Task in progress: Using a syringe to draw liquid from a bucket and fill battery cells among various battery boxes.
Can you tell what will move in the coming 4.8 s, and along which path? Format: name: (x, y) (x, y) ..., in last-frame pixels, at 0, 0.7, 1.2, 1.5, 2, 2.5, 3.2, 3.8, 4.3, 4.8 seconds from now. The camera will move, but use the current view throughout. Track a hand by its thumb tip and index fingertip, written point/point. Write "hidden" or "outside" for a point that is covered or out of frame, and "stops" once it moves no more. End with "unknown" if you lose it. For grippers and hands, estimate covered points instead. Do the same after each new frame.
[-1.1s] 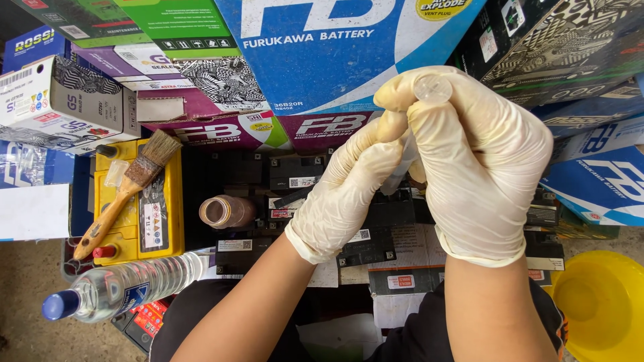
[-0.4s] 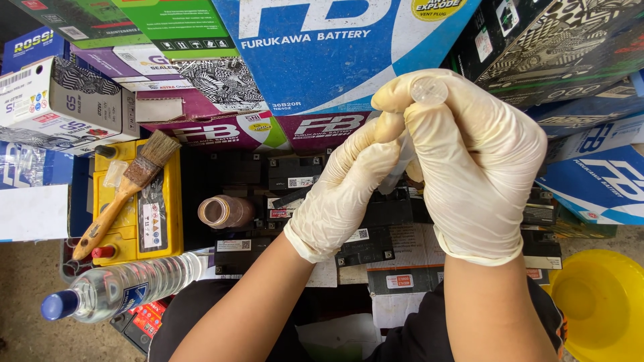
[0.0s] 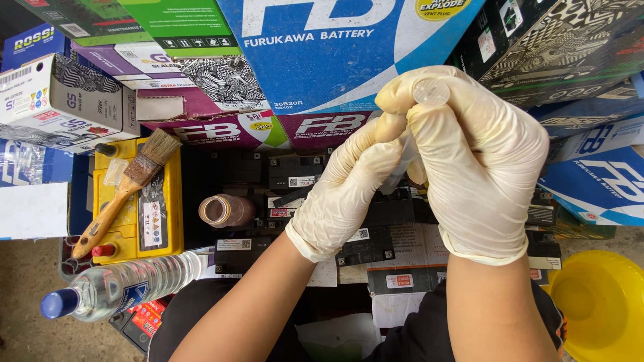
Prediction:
left hand: (386, 152)/(407, 116) (396, 143)/(405, 135) (392, 140)/(414, 140) (387, 151)/(393, 102) (395, 157)/(414, 151) (385, 166)/(394, 114) (391, 158)/(400, 113) (388, 158)/(395, 114) (390, 159)/(397, 111) (389, 169)/(395, 117)
right hand: (425, 96)/(392, 107) (416, 86)/(403, 83) (420, 88)/(382, 97) (434, 74)/(392, 90) (449, 70)/(397, 79) (443, 109)/(396, 104) (436, 102)/(398, 105) (434, 101)/(395, 104) (434, 102)/(397, 104) (445, 98)/(402, 104)

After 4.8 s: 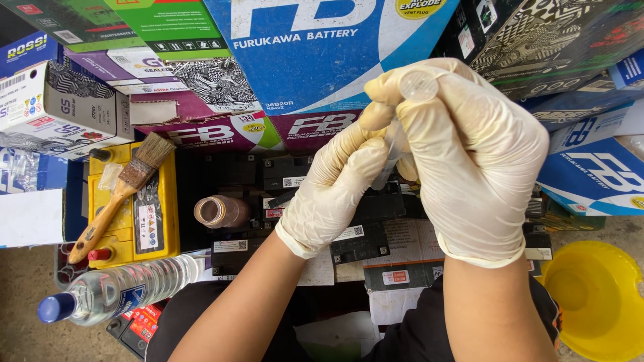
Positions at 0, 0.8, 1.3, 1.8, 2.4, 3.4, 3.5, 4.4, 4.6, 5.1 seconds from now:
clear plastic syringe: (396, 142) (404, 136) (404, 136) (403, 135) (405, 136) (408, 119) (410, 119) (409, 122) (409, 121) (404, 120)
left hand: (375, 161)/(378, 110) (383, 150)/(404, 142) (385, 150)/(407, 148) (384, 152)/(403, 136) (384, 152)/(402, 118) (384, 136)/(425, 136) (385, 139)/(424, 137) (387, 141)/(426, 139) (385, 140)/(426, 139) (385, 137)/(421, 135)
right hand: (417, 86)/(382, 96) (430, 73)/(390, 91) (432, 83)/(393, 84) (429, 78)/(392, 77) (433, 73)/(391, 90) (443, 25)/(388, 48) (446, 29)/(387, 46) (449, 32)/(391, 53) (446, 32)/(391, 53) (438, 32)/(383, 53)

